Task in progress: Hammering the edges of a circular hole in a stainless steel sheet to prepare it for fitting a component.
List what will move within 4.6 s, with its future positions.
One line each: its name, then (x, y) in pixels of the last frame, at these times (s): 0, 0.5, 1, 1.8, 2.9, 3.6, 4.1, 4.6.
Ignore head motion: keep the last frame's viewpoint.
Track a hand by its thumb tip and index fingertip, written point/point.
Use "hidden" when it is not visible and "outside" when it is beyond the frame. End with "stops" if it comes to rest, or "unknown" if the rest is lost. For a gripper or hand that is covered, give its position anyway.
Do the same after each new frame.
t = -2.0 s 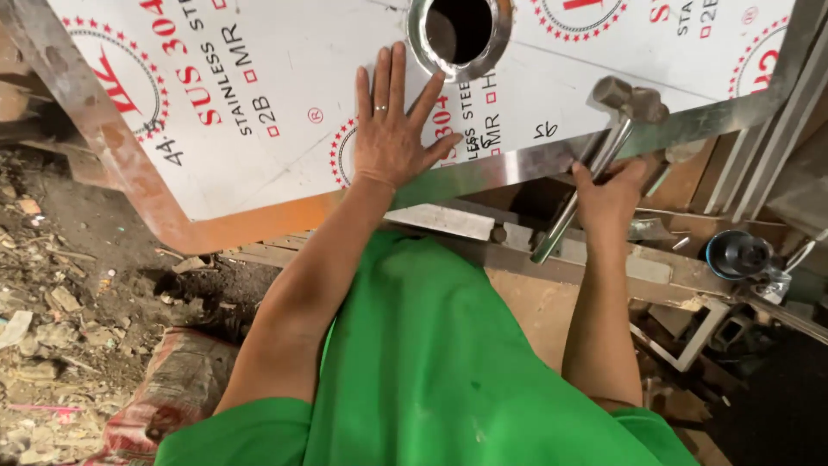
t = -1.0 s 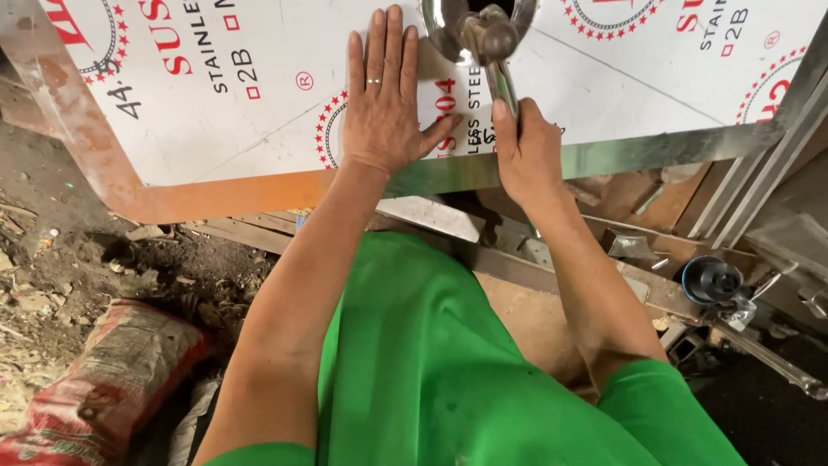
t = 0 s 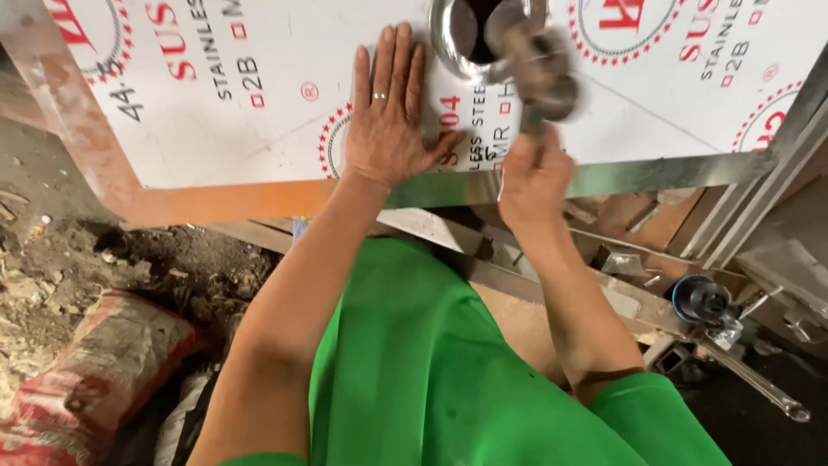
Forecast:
ball-peen hammer with metal handle: (533, 119) (496, 98) (505, 99) (510, 96) (506, 96) (489, 92) (497, 85) (531, 96)
right hand: (518, 134)/(514, 135) (490, 112)/(502, 139) (497, 114)/(503, 138) (500, 111)/(504, 129) (499, 113)/(509, 141) (484, 110)/(493, 136) (487, 103)/(498, 126) (515, 111)/(501, 112)

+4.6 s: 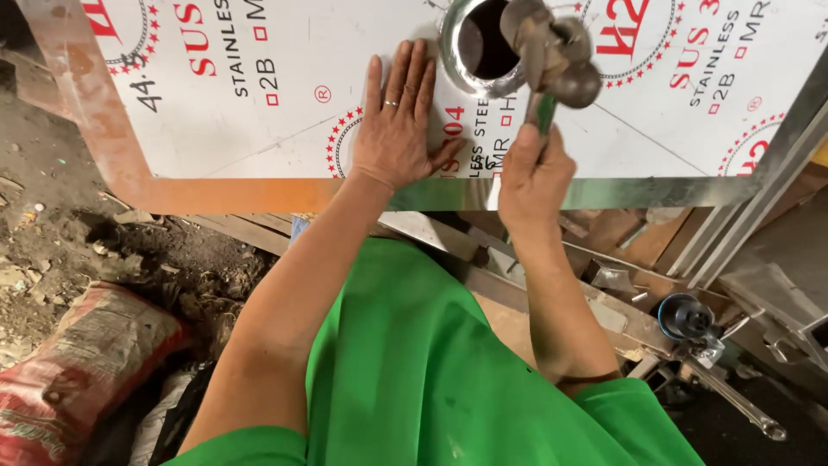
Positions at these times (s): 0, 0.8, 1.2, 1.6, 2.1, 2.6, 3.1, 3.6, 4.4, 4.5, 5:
ball-peen hammer with metal handle: (541, 114) (524, 117) (512, 115) (515, 121) (497, 106) (503, 96) (542, 108) (506, 196) (529, 242) (536, 241) (580, 197)
stainless steel sheet with circular hole: (468, 106) (472, 103) (470, 101) (470, 101) (467, 100) (463, 96) (469, 98) (474, 103) (464, 140) (469, 139) (444, 111)
left hand: (465, 138)/(426, 56) (461, 139)/(425, 57) (459, 139)/(424, 56) (462, 138)/(426, 56) (460, 138)/(425, 56) (458, 138)/(425, 55) (464, 134)/(426, 52) (463, 136)/(429, 53) (190, 134)/(152, 155) (200, 155)/(170, 178) (254, 243)/(241, 259)
right hand: (525, 127)/(510, 127) (511, 130)/(508, 147) (501, 132)/(509, 152) (505, 136)/(512, 154) (491, 123)/(498, 146) (493, 112)/(501, 143) (529, 120)/(514, 139) (483, 197)/(487, 218) (515, 226)/(513, 239) (520, 227)/(520, 240) (555, 184)/(562, 200)

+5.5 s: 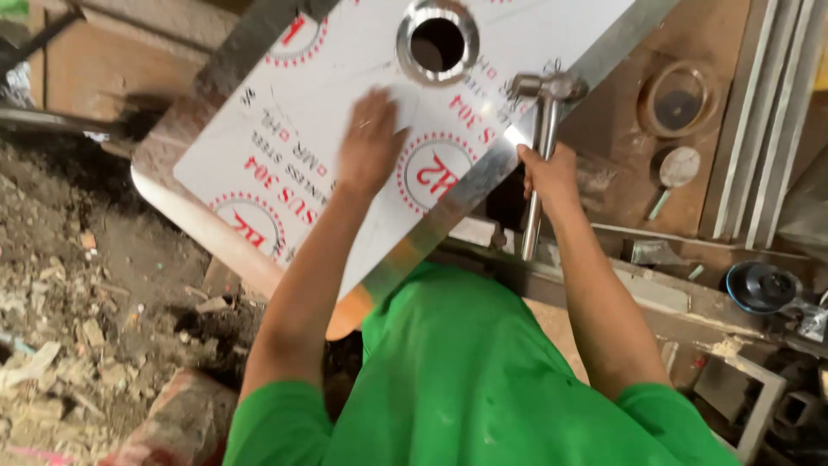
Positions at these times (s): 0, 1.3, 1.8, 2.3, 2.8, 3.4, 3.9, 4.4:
ball-peen hammer with metal handle: (542, 145) (538, 141) (503, 91) (472, 78) (458, 82) (463, 77) (470, 77) (472, 75)
stainless steel sheet with circular hole: (427, 101) (384, 85) (413, 81) stops
left hand: (405, 131)/(392, 105) (452, 71)/(435, 77) (436, 95)/(364, 59) stops
right hand: (519, 148)/(531, 161) (516, 147)/(528, 161) (484, 105)/(514, 112) (459, 90)/(485, 96) (448, 90)/(471, 97) (455, 89)/(479, 97) (459, 86)/(484, 96) (458, 82)/(477, 94)

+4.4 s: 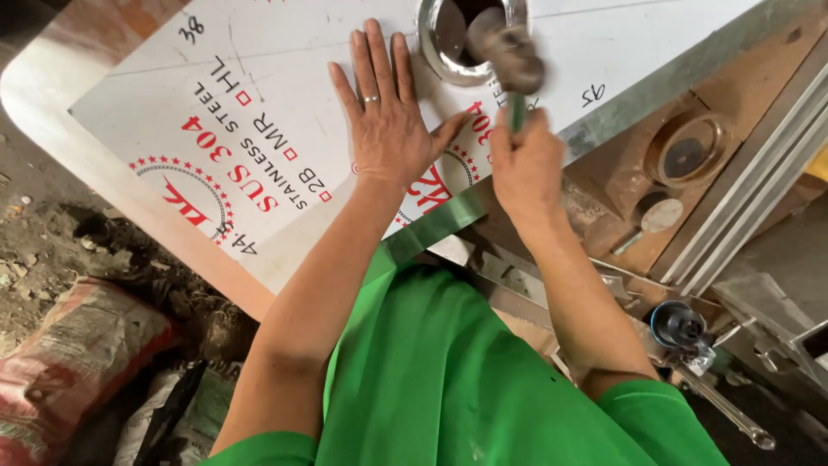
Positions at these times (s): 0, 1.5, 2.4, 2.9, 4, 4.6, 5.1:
ball-peen hammer with metal handle: (516, 110) (485, 109) (485, 104) (486, 97) (470, 100) (475, 104) (502, 98)
right hand: (498, 115)/(513, 132) (477, 127)/(497, 133) (479, 125)/(496, 127) (478, 114)/(495, 120) (474, 111)/(472, 140) (474, 117)/(479, 132) (503, 108)/(492, 139)

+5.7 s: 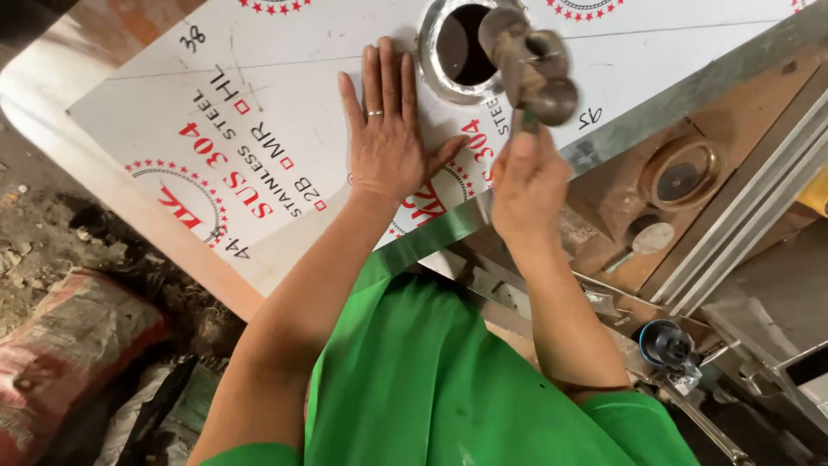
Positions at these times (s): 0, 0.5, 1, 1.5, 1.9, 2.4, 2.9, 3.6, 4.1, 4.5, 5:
ball-peen hammer with metal handle: (527, 126) (478, 115) (485, 105) (537, 243) (524, 223) (483, 217) (464, 192) (466, 176) (464, 190) (468, 187) (462, 194)
stainless steel sheet with circular hole: (446, 114) (446, 112) (447, 107) (414, 135) (380, 154) (336, 145) (332, 127) (319, 112) (352, 117) (354, 108) (350, 111)
left hand: (465, 136)/(399, 54) (466, 140)/(401, 58) (466, 145)/(402, 62) (275, 162)/(199, 112) (140, 207)/(154, 218) (138, 249)/(146, 238) (191, 30)/outside outside (430, 54)/(399, 46) (437, 53)/(389, 46) (430, 54)/(383, 51)
right hand: (525, 135)/(505, 147) (479, 122)/(484, 141) (482, 113)/(484, 136) (512, 232)/(519, 250) (497, 217)/(504, 228) (462, 209)/(470, 221) (437, 194)/(453, 206) (430, 181)/(446, 197) (437, 195)/(456, 210) (442, 191)/(461, 203) (436, 197)/(455, 203)

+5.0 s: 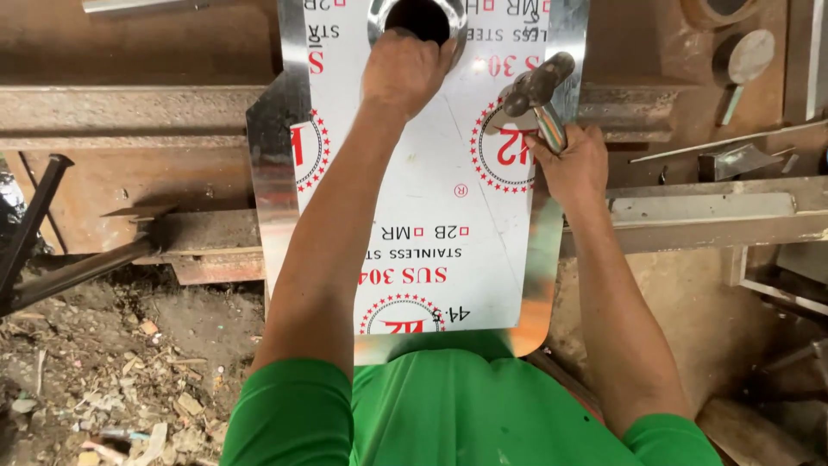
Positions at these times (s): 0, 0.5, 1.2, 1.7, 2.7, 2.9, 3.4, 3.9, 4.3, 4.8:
ball-peen hammer with metal handle: (549, 126) (545, 132) (463, 103) (457, 103) (454, 106) (459, 113) (477, 95) (448, 110) (450, 105) (475, 96)
stainless steel sheet with circular hole: (424, 129) (439, 134) (422, 150) (420, 148) (420, 147) (426, 147) (423, 149) (422, 143) stops
left hand: (454, 44)/(420, 73) (445, 62)/(408, 29) (439, 115)/(347, 63) (441, 120)/(351, 67) (448, 115)/(351, 68) (439, 124)/(353, 72) (445, 117)/(353, 70) (437, 117)/(350, 69) (438, 118)/(351, 67) (445, 119)/(350, 67)
right hand: (528, 144)/(547, 137) (528, 150)/(551, 143) (453, 116)/(477, 131) (447, 116)/(473, 125) (445, 121)/(472, 133) (446, 127)/(474, 143) (449, 100)/(480, 122) (437, 124)/(465, 138) (440, 118)/(469, 130) (451, 108)/(479, 126)

